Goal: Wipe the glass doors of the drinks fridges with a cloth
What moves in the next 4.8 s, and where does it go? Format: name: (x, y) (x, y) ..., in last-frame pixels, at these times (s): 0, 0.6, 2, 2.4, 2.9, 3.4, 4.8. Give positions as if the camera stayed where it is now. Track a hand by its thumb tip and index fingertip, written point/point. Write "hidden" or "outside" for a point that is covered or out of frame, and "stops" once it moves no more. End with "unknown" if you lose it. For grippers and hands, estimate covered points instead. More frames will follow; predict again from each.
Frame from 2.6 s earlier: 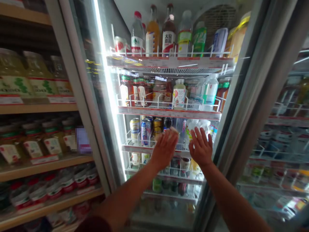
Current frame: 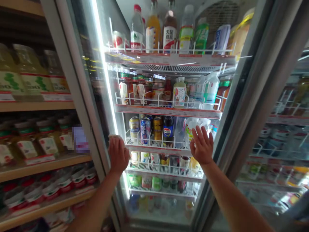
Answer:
small pale cleaning cloth: (114, 138) (125, 126) (183, 123) (196, 163) (203, 138) (196, 138) (176, 145)
left hand: (128, 149)/(121, 140) (141, 142)/(134, 131) (187, 146)/(191, 134) (196, 174)/(195, 152) (141, 140)/(135, 128) stops
right hand: (193, 139)/(193, 130) (193, 140)/(194, 130) (196, 160)/(200, 152) (192, 167)/(199, 154) (199, 152)/(202, 141) (195, 153)/(193, 143) (183, 157)/(175, 148)

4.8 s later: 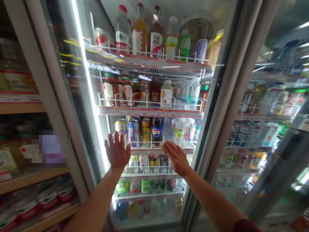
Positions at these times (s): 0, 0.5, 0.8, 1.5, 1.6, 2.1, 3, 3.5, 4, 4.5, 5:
small pale cleaning cloth: (166, 145) (168, 132) (155, 156) (202, 126) (201, 134) (172, 136) (155, 145) (148, 153) (149, 148) (178, 125) (177, 120)
right hand: (173, 156)/(165, 148) (172, 148)/(167, 137) (166, 159)/(156, 152) (193, 142)/(198, 132) (193, 148)/(198, 138) (174, 149)/(172, 139) (163, 154)/(154, 146) (161, 155)/(150, 148) (161, 152)/(150, 145) (181, 139)/(177, 130) (178, 136)/(174, 126)

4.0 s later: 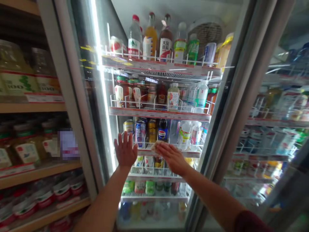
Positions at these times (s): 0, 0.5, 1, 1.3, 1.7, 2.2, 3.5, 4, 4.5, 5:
small pale cleaning cloth: (156, 148) (185, 127) (183, 122) (160, 150) (153, 144) (155, 155) (164, 123) (149, 126) (144, 136) (155, 144)
right hand: (167, 152)/(157, 145) (187, 141)/(184, 132) (184, 138)/(181, 127) (173, 153)/(164, 145) (166, 149)/(157, 142) (169, 155)/(158, 151) (170, 139)/(164, 130) (156, 141)/(149, 132) (155, 148)/(145, 140) (166, 152)/(157, 146)

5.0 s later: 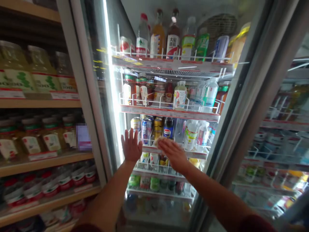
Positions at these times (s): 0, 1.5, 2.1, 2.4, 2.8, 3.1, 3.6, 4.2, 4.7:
small pale cleaning cloth: (159, 142) (185, 137) (203, 122) (172, 140) (144, 158) (159, 128) (175, 137) (200, 141) (188, 135)
left hand: (141, 141)/(136, 131) (141, 141)/(136, 131) (136, 145)/(133, 133) (130, 143)/(127, 132) stops
right hand: (170, 151)/(161, 144) (194, 147)/(187, 138) (199, 139)/(198, 128) (181, 149)/(173, 141) (153, 163)/(143, 157) (158, 147)/(152, 136) (174, 149)/(171, 139) (198, 150)/(200, 141) (189, 150)/(185, 140)

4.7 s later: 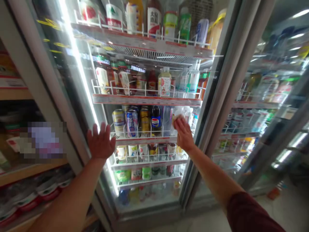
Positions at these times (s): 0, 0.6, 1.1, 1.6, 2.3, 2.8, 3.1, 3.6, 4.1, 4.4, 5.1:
small pale cleaning cloth: (177, 121) (156, 113) (136, 127) (132, 150) (147, 140) (153, 136) (139, 116) (159, 129) (162, 134) (132, 98) (95, 134)
left hand: (115, 138)/(109, 126) (115, 138)/(109, 126) (115, 138)/(111, 126) (141, 164)/(136, 151) (149, 149)/(151, 141) (151, 144)/(156, 136) (152, 134)/(151, 123) (158, 140)/(165, 132) (157, 141)/(165, 134) (143, 119)/(144, 104) (115, 142)/(103, 131)
right hand: (178, 134)/(175, 126) (159, 132)/(153, 121) (144, 139)/(134, 131) (143, 160)/(135, 153) (175, 146)/(177, 137) stops

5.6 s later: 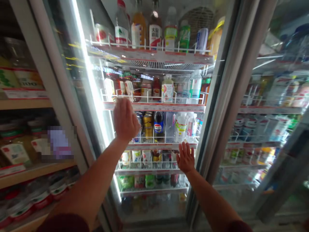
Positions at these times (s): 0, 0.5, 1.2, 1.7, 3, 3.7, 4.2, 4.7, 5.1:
small pale cleaning cloth: (121, 101) (142, 91) (167, 136) (141, 140) (114, 129) (175, 149) (176, 150) (174, 138) (177, 143)
left hand: (137, 117)/(130, 103) (153, 113)/(154, 97) (161, 142)/(171, 134) (143, 147)/(146, 136) (131, 140)/(122, 129) (170, 153)/(178, 146) (170, 154)/(180, 148) (169, 146)/(179, 139) (169, 149)/(180, 142)
right hand: (177, 153)/(179, 143) (186, 142)/(189, 132) stops

